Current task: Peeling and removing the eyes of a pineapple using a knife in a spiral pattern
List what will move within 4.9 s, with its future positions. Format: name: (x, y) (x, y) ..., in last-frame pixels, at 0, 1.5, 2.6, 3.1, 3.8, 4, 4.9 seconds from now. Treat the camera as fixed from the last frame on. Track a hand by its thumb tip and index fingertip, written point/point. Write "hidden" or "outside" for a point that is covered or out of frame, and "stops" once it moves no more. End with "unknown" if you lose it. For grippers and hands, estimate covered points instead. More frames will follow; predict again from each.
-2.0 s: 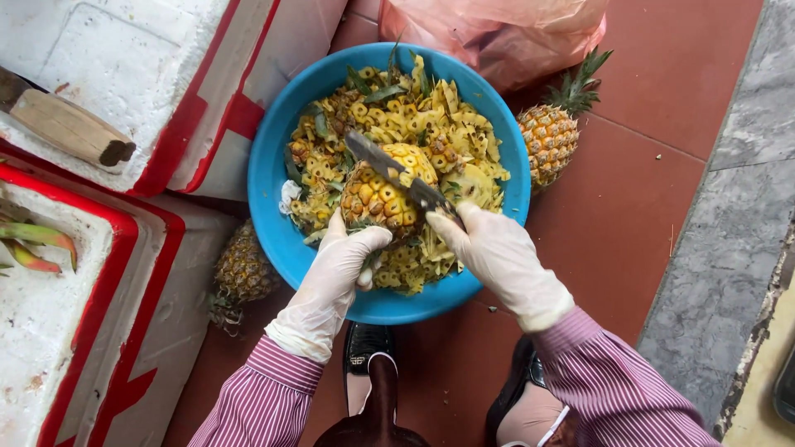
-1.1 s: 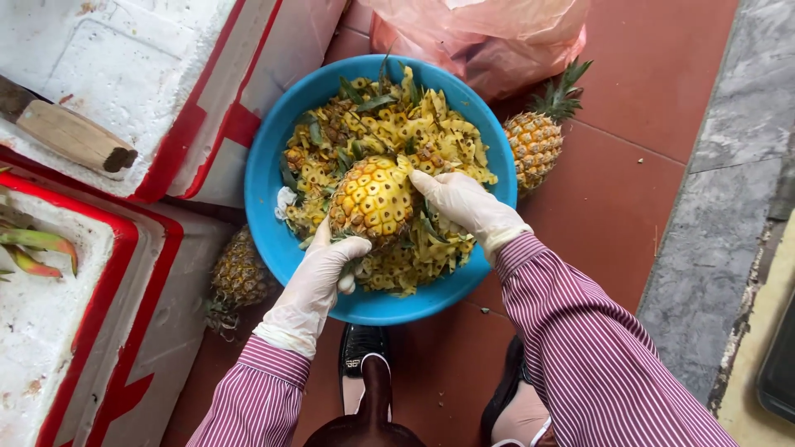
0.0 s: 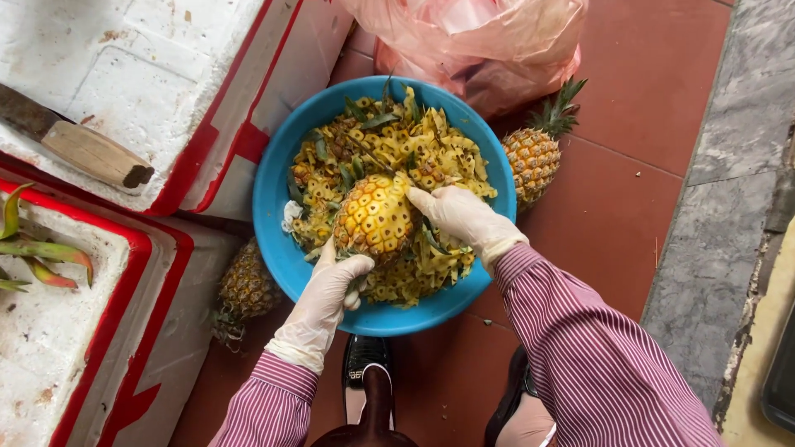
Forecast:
partly peeled pineapple: (375, 217) (343, 204) (375, 191) (373, 192) (365, 204) stops
dark-bladed knife with brown handle: hidden (441, 205) (383, 188) (398, 219) (389, 178) (388, 171) (394, 169)
left hand: (375, 262)/(338, 234) (326, 261)/(303, 197) (367, 243)/(316, 194) (360, 242)/(314, 192) (361, 246)/(315, 194) (358, 248)/(315, 194) (349, 258)/(313, 197)
right hand: (408, 188)/(433, 223) (441, 212)/(447, 257) (400, 221)/(430, 233) (415, 248)/(445, 260) (399, 204)/(426, 227) (400, 195)/(426, 220) (396, 173)/(416, 220)

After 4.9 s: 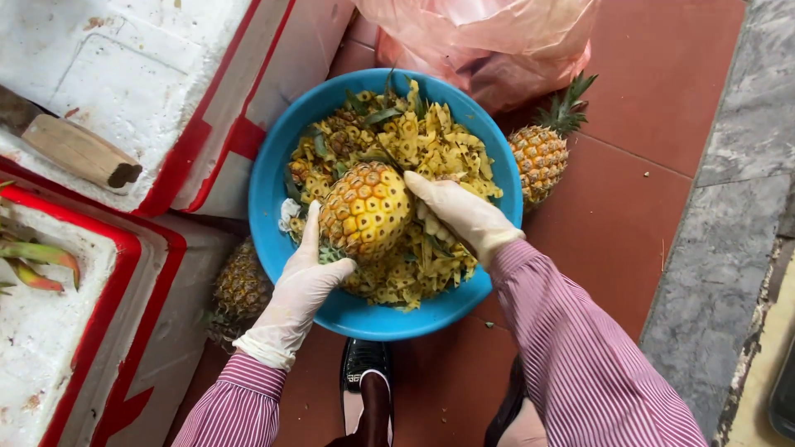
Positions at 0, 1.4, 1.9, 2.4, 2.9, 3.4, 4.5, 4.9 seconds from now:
partly peeled pineapple: (365, 211) (382, 193) (376, 202) (372, 210) (371, 213) (371, 208) (376, 198) (379, 194)
dark-bladed knife with brown handle: (400, 170) (392, 203) (406, 201) (409, 197) (395, 173) (411, 182) (405, 181) (411, 219)
left hand: (354, 263)/(316, 199) (368, 247)/(323, 190) (365, 253)/(322, 194) (359, 262)/(318, 205) (357, 266)/(315, 204) (354, 258)/(318, 197) (371, 247)/(323, 189) (365, 249)/(323, 192)
right hand: (403, 175)/(422, 223) (410, 231)/(440, 245) (421, 228)/(448, 247) (416, 217)/(442, 241) (406, 193)/(428, 226) (418, 201)/(433, 243) (411, 217)/(440, 242) (421, 253)/(448, 269)

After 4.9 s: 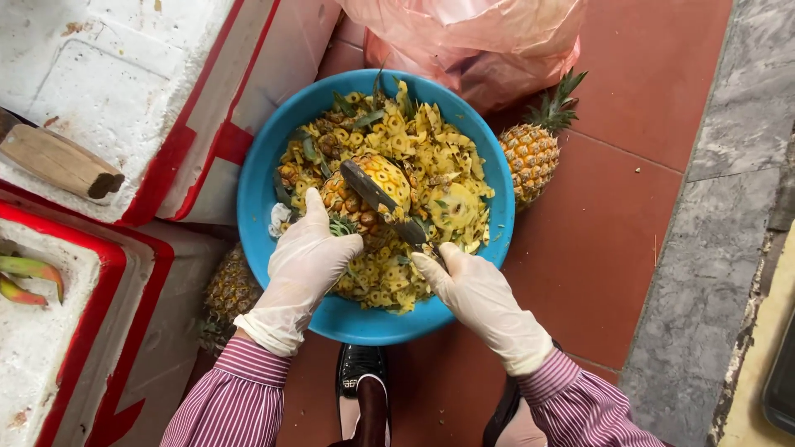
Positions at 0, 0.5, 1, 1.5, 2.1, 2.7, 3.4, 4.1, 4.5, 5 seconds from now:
partly peeled pineapple: (366, 195) (361, 205) (372, 197) (372, 191) (370, 198) (366, 207) (356, 211) (355, 223) (359, 213) (366, 202)
dark-bladed knife with brown handle: (400, 220) (442, 189) (400, 237) (370, 191) (392, 195) (392, 191) (386, 182) (409, 191) (422, 209) (397, 241)
left hand: (353, 252)/(309, 194) (350, 256)/(307, 201) (366, 239)/(310, 197) (370, 240)/(330, 202) (364, 246)/(317, 191) (360, 256)/(317, 198) (354, 264)/(309, 205) (355, 279)/(301, 219) (364, 251)/(306, 209) (387, 249)/(336, 219)
right hand: (410, 254)/(439, 269) (442, 190)/(436, 236) (425, 272)/(451, 275) (389, 222)/(427, 240) (405, 223)/(436, 245) (408, 213)/(438, 233) (414, 195)/(436, 228) (408, 188)/(427, 234) (453, 250)/(458, 273) (419, 272)/(452, 276)

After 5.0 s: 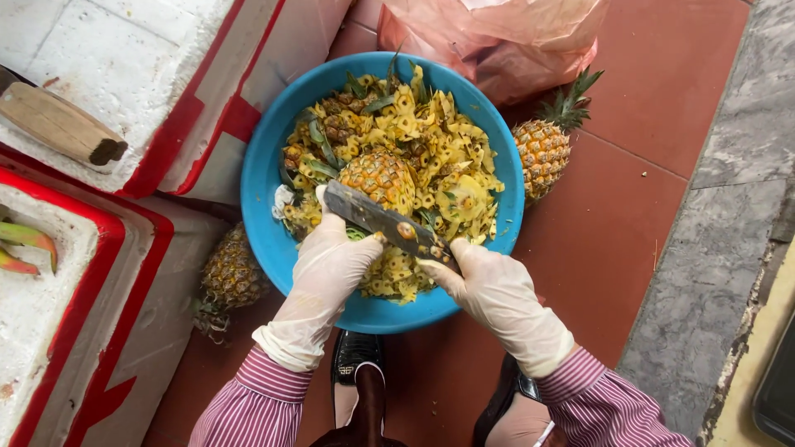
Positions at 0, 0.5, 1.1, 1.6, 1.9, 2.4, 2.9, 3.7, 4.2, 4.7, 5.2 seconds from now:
partly peeled pineapple: (375, 191) (373, 191) (366, 210) (367, 213) (362, 220) (364, 206) (375, 192) (369, 191) (366, 201) (357, 214) (354, 217)
dark-bladed knife with brown handle: (404, 233) (372, 172) (384, 171) (395, 169) (405, 188) (445, 205) (400, 241) (393, 200) (399, 195) (387, 172) (394, 173)
left hand: (395, 241)/(342, 207) (383, 241)/(323, 188) (375, 256)/(320, 201) (368, 265)/(316, 207) (361, 270)/(314, 210) (356, 254)/(312, 195) (373, 227)/(318, 178) (366, 235)/(315, 187) (364, 242)/(317, 190) (352, 260)/(310, 204) (346, 270)/(303, 207)
right hand: (425, 266)/(457, 272) (386, 205)/(422, 226) (397, 202)/(422, 228) (402, 186)/(426, 222) (421, 209)/(437, 240) (445, 197)/(433, 253) (417, 277)/(442, 280) (404, 232)/(431, 251) (410, 229)/(438, 256) (396, 200)/(412, 228) (390, 180)/(404, 222)

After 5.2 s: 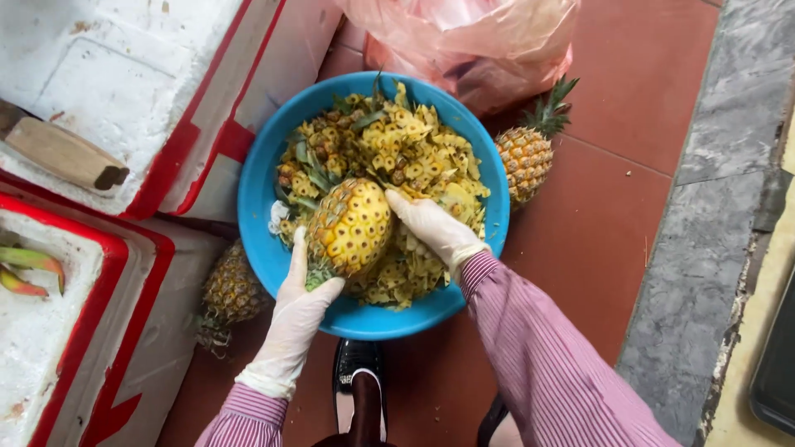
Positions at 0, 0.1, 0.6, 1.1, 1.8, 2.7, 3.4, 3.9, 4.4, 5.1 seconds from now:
partly peeled pineapple: (349, 228) (348, 227) (364, 203) (359, 215) (357, 214) (354, 227) (365, 209) (360, 212) stops
dark-bladed knife with brown handle: (386, 185) (388, 186) (386, 246) (391, 175) (379, 202) (382, 177) (390, 238) (433, 221) (393, 201) (392, 218)
left hand: (344, 278)/(300, 221) (341, 275)/(299, 220) (359, 237)/(317, 222) (363, 249)/(319, 232) (358, 251)/(318, 230) (345, 273)/(311, 239) (358, 266)/(316, 231) (357, 255)/(315, 226) (357, 247)/(322, 234) (355, 252)/(318, 236)
right hand: (383, 192)/(399, 232) (390, 198)/(404, 239) (406, 284)/(435, 285) (405, 214)/(422, 230) (391, 233)/(419, 242) (394, 201)/(415, 238) (403, 268)/(436, 278) (420, 223)/(432, 260) (405, 238)/(430, 264) (415, 262)/(412, 253)

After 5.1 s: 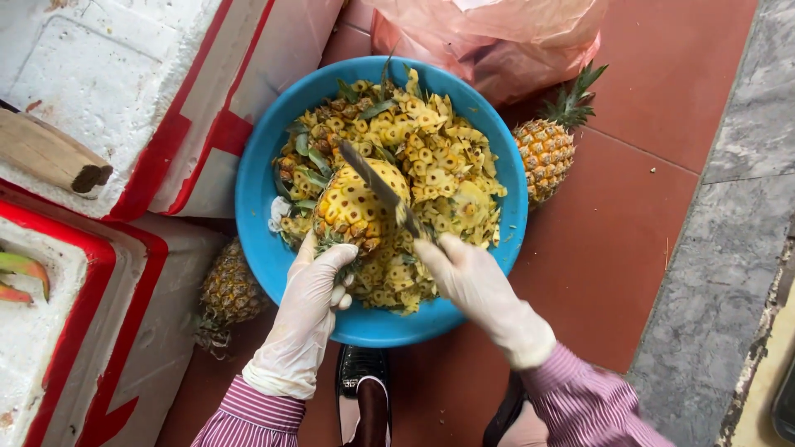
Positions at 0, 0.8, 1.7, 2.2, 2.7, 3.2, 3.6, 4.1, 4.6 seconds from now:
partly peeled pineapple: (360, 205) (365, 204) (294, 201) (361, 198) stops
dark-bladed knife with brown handle: (397, 207) (463, 208) (459, 275) (472, 241) (405, 237) (372, 173) (398, 214) (399, 230) (387, 214)
left hand: (358, 245)/(319, 226) (364, 242)/(314, 212) (290, 260)/(200, 163) (352, 247)/(301, 165) (360, 244)/(311, 179) (370, 247)/(319, 183) (361, 251)/(314, 185) (360, 258)/(316, 190) (362, 258)/(318, 192)
right hand: (422, 255)/(419, 246) (465, 204)/(457, 250) (451, 229)/(454, 281) (476, 234)/(466, 273) (430, 282)/(456, 280) (388, 205)/(415, 226) (410, 241)/(441, 260) (435, 272)/(426, 256) (399, 240)/(438, 254)

